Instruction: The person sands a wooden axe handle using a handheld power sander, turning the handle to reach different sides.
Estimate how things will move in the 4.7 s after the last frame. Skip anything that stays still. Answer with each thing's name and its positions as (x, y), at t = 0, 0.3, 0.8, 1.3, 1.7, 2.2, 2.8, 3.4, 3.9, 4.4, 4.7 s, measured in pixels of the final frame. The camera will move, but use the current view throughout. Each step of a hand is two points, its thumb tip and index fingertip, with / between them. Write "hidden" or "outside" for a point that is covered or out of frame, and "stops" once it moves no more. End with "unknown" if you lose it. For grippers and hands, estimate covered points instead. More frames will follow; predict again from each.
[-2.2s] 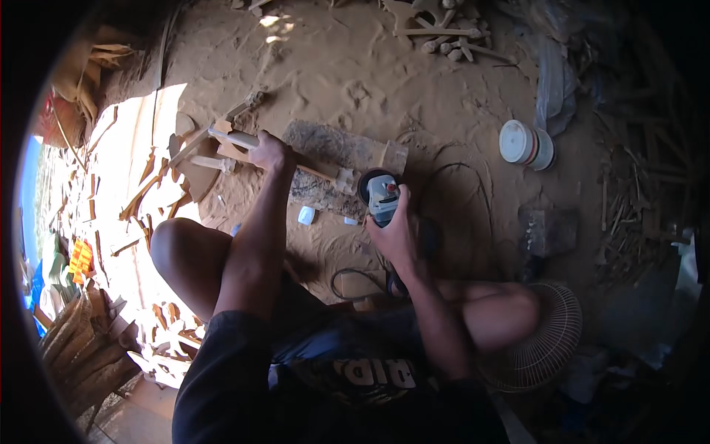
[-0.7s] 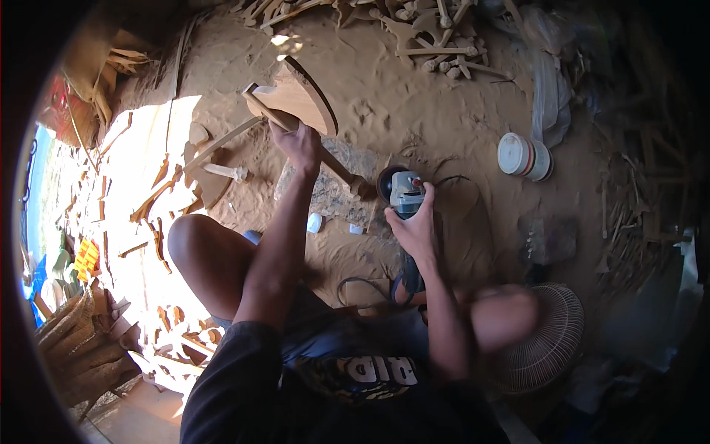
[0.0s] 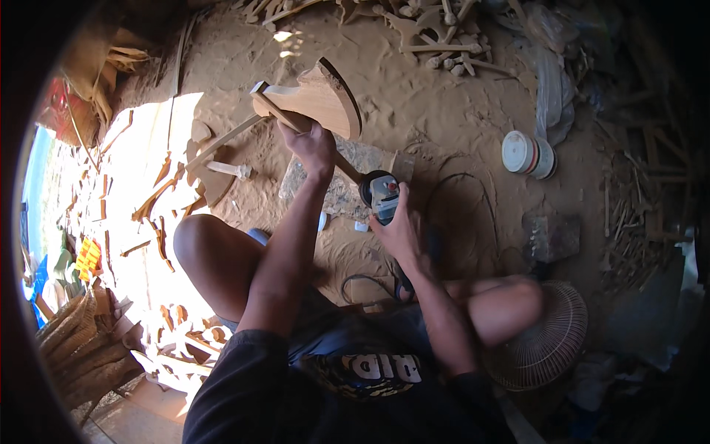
wooden axe: (304, 133) (307, 130) (316, 133) (318, 133) (323, 131) (306, 134) (292, 138) (299, 139) (289, 143) stops
handheld power sander: (388, 215) (393, 214) (396, 212) (396, 212) (399, 210) (397, 210) (394, 209) (391, 211) (404, 209) stops
left hand: (314, 110)/(296, 108) (317, 111)/(298, 109) (330, 114)/(308, 108) (334, 115)/(311, 107) (339, 116)/(318, 105) (318, 114)/(299, 109) (289, 115)/(274, 118) (295, 113)/(281, 118) (284, 117)/(275, 122) (292, 116)/(281, 119) (289, 121)/(278, 127)
right hand: (373, 218)/(404, 184) (378, 217)/(410, 182) (382, 211)/(413, 178) (381, 213)/(411, 180) (383, 208)/(415, 176) (383, 217)/(413, 185) (379, 212)/(412, 181) (377, 215)/(408, 180) (385, 204)/(420, 182) stops

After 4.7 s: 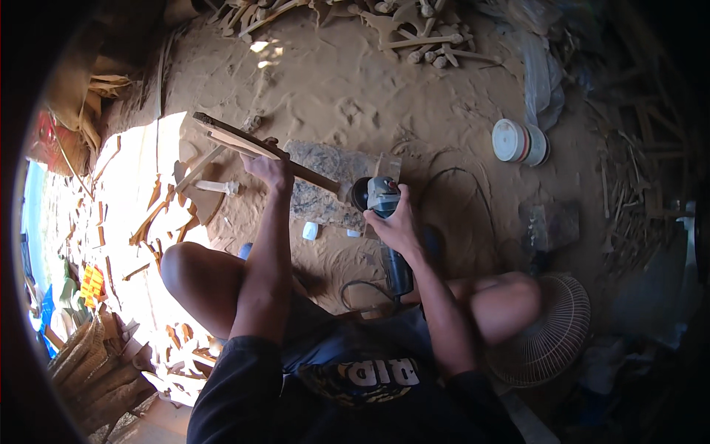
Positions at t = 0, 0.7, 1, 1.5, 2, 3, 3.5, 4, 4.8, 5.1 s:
wooden axe: (272, 159) (264, 182) (262, 183) (267, 179) (268, 164) (268, 168) (235, 128) (217, 143) (245, 153) (246, 154)
handheld power sander: (387, 215) (394, 211) (374, 206) (381, 208) (371, 208) (386, 217) (478, 289) (483, 312) outside (290, 406)
left hand: (267, 137)/(256, 144) (259, 168)/(259, 164) (259, 171)/(260, 168) (267, 164)/(266, 164) (268, 148)/(269, 148) (269, 150)/(269, 151) (239, 116)/(240, 123) (236, 123)/(233, 132) (283, 150)/(292, 153) (306, 161)/(298, 160)
right hand: (370, 213)/(402, 182) (370, 211)/(402, 181) (361, 219)/(393, 186) (370, 216)/(402, 186) (366, 217)/(395, 183) (373, 213)/(404, 181) (412, 193)/(459, 161) (417, 203)/(469, 169) (346, 256)/(399, 189) (346, 250)/(395, 186)

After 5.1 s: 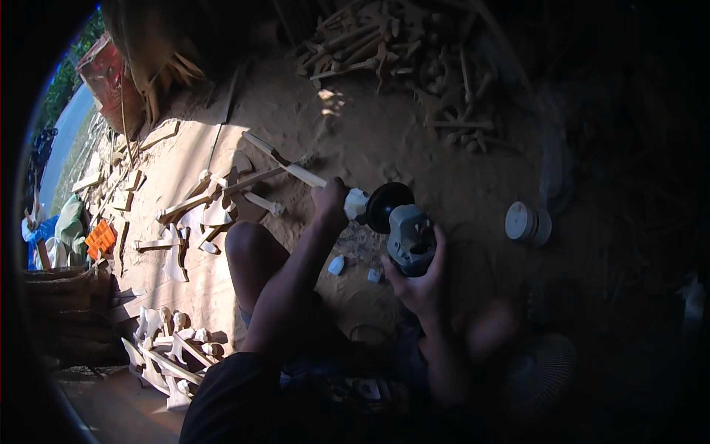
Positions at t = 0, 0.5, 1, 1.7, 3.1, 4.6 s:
wooden axe: (311, 179) (326, 157) (314, 151) (243, 148) (185, 175) (221, 153)
handheld power sander: (410, 246) (425, 245) (430, 246) (378, 250) (358, 234) (358, 234)
left hand: (357, 199)/(350, 197) (341, 168)/(341, 170) (340, 164)/(335, 163) (261, 143)/(260, 151) (196, 180)/(203, 180) (239, 159)/(242, 161)
right hand: (384, 263)/(428, 224) (398, 260)/(436, 226) (410, 252)/(442, 223) (397, 245)/(373, 245) (284, 251)/(287, 250) (283, 240)/(278, 202)

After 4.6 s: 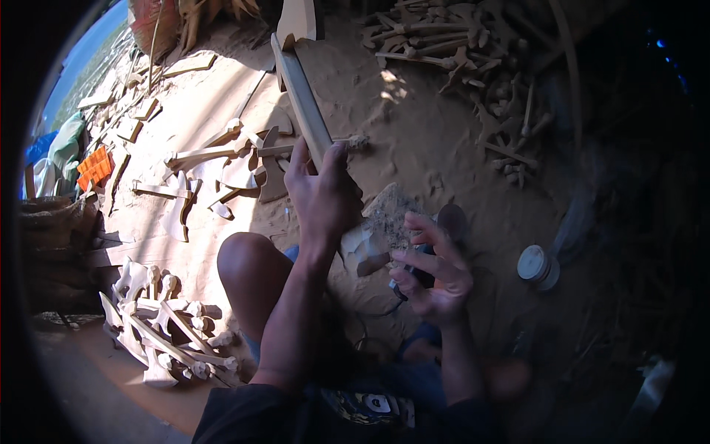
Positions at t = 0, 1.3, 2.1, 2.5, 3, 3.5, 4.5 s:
wooden axe: (313, 124) (331, 129) (311, 124) (331, 120) (332, 118) (329, 117) (285, 110)
small white glue bottle: hidden hidden (342, 270) (439, 243) (439, 236) (441, 257) (343, 262)
left hand: (342, 144)/(339, 145) (358, 135)/(350, 134) (337, 134)/(336, 139) (358, 137)/(356, 144) (361, 138)/(359, 144) (357, 138)/(356, 147) (326, 138)/(320, 138)
right hand: (388, 275)/(399, 230) (348, 278)/(351, 276) (334, 273)/(346, 262) (429, 255)/(437, 228) (454, 252)/(437, 223) (461, 268)/(441, 242) (336, 261)/(344, 257)

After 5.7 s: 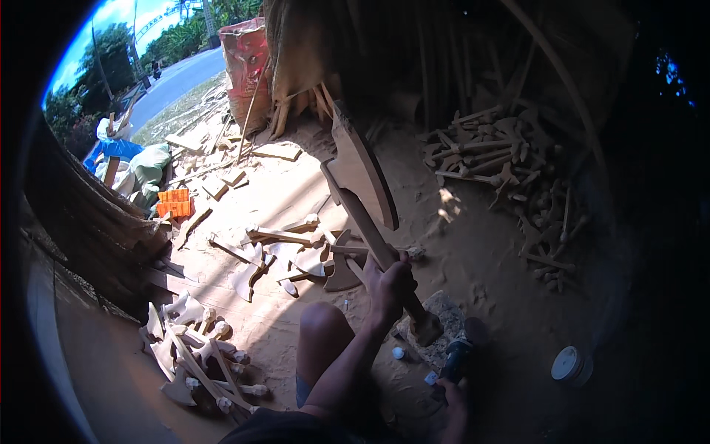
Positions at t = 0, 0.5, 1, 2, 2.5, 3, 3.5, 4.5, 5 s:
wooden axe: (372, 235) (387, 254) (398, 254) (445, 267) (447, 277) (451, 275) (455, 282) (445, 283) (429, 270)
handheld power sander: (455, 361) (451, 404) (575, 389) (594, 381) (582, 384) (575, 387) (575, 388) (575, 392) (583, 397)
left hand: (406, 263)/(395, 258) (412, 260)/(408, 260) (430, 270)/(422, 279) (467, 284)/(455, 287) (469, 287)/(459, 287) (474, 289)/(464, 290) (481, 297)/(472, 294) (472, 289)/(462, 294) (449, 279)/(441, 288)
right hand: (441, 378)/(452, 374) (483, 375)/(476, 366) (538, 382)/(550, 370) (477, 385)/(508, 369) (476, 385)/(509, 368) (475, 387)/(509, 371) (473, 395)/(511, 372) (479, 393)/(515, 374) (483, 405)/(519, 381)

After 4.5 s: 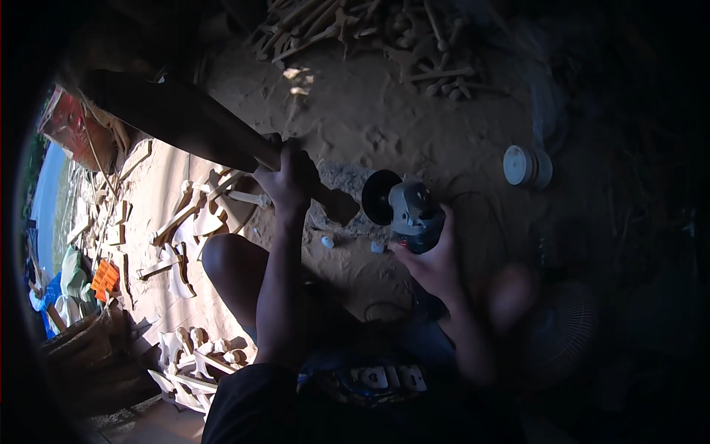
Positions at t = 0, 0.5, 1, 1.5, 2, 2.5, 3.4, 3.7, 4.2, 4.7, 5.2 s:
wooden axe: (257, 153) (245, 152) (245, 151) (254, 155) (298, 132) (388, 199) (393, 184) (391, 181) (348, 152) (246, 172) (244, 167)
handheld power sander: (417, 226) (423, 236) (416, 236) (451, 229) (488, 237) (509, 235) (501, 239) (500, 242) (498, 242) (432, 236) (404, 238)
left hand: (294, 139)/(287, 151) (276, 145)/(271, 160) (277, 147)/(271, 157) (280, 149)/(275, 160) (307, 142)/(311, 148) (380, 214)/(381, 211) (382, 210)/(398, 184) (388, 213)/(394, 180) (370, 176)/(355, 157) (271, 156)/(280, 170) (279, 154)/(286, 165)
right hand: (395, 247)/(430, 202) (404, 260)/(436, 209) (396, 260)/(433, 211) (431, 237)/(460, 205) (483, 225)/(502, 207) (510, 223)/(516, 212) (517, 212)/(511, 201) (510, 218)/(509, 207) (508, 220)/(506, 207) (410, 248)/(444, 215) (384, 255)/(418, 210)

